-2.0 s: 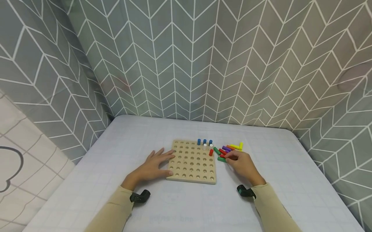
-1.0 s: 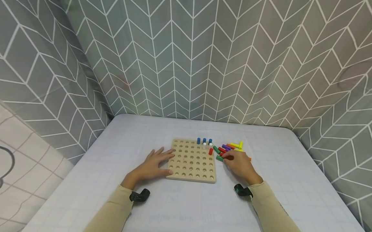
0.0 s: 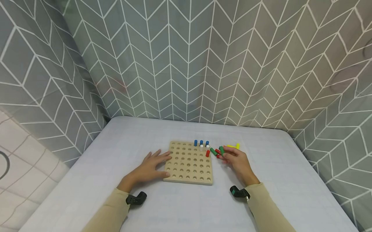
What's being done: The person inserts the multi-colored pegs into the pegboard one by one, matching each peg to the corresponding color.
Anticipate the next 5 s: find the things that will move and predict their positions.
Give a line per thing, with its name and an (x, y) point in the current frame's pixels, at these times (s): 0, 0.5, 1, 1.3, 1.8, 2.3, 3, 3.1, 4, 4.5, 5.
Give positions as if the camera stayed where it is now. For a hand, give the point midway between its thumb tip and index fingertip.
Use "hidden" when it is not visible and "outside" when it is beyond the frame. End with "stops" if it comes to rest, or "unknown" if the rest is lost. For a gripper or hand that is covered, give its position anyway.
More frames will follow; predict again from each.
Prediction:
green peg: (222, 150) (221, 152) (221, 151) (219, 151) (214, 153) (213, 154) (210, 157) stops
right hand: (223, 152) (220, 152) (220, 152) (218, 152) (214, 152) (212, 153) (209, 156) stops

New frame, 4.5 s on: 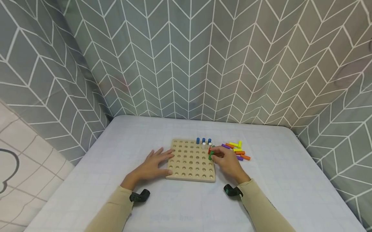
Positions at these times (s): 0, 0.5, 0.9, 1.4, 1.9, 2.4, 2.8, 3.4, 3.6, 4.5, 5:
orange peg: (245, 157) (245, 157) (245, 157) (245, 157) (245, 157) (245, 157) (244, 156) (245, 154) (244, 152) (241, 152) (238, 151)
right hand: (210, 155) (210, 156) (221, 153) (242, 151) (250, 151) (248, 155) (246, 158) (247, 154) (246, 153) (242, 150) (240, 149)

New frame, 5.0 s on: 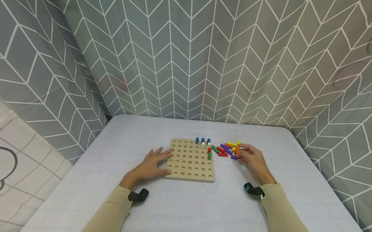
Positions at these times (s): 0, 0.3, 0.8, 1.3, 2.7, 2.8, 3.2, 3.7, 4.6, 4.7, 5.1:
orange peg: (238, 151) (233, 150) (221, 153) (216, 156) (212, 161) stops
right hand: (239, 149) (234, 148) (221, 152) (215, 155) (213, 161) (212, 161) (211, 162) (210, 162) (235, 152) (238, 152) (242, 153)

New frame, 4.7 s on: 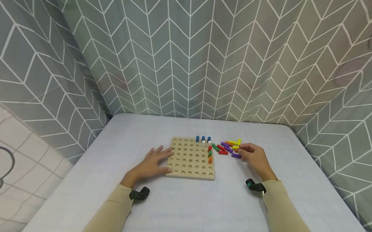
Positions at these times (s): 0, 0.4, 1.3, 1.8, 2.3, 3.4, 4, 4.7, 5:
purple peg: (237, 156) (237, 156) (236, 156) (234, 153) (234, 153) (224, 154) (219, 156) (215, 159) (215, 161)
right hand: (239, 149) (242, 151) (237, 155) (236, 154) (235, 153) (223, 152) (219, 155) (215, 159) (215, 160)

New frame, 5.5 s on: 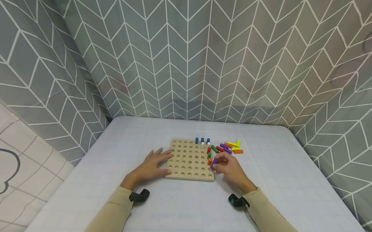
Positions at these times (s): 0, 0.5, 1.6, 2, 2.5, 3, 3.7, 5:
right hand: (213, 164) (212, 166) (210, 166) (209, 167) (219, 160) (226, 153) (225, 152) (220, 155)

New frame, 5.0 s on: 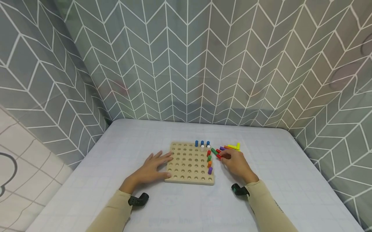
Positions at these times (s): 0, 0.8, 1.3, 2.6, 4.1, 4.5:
red peg: (221, 157) (215, 148) (211, 146) (203, 150) stops
right hand: (220, 158) (215, 147) (212, 144) (202, 150) stops

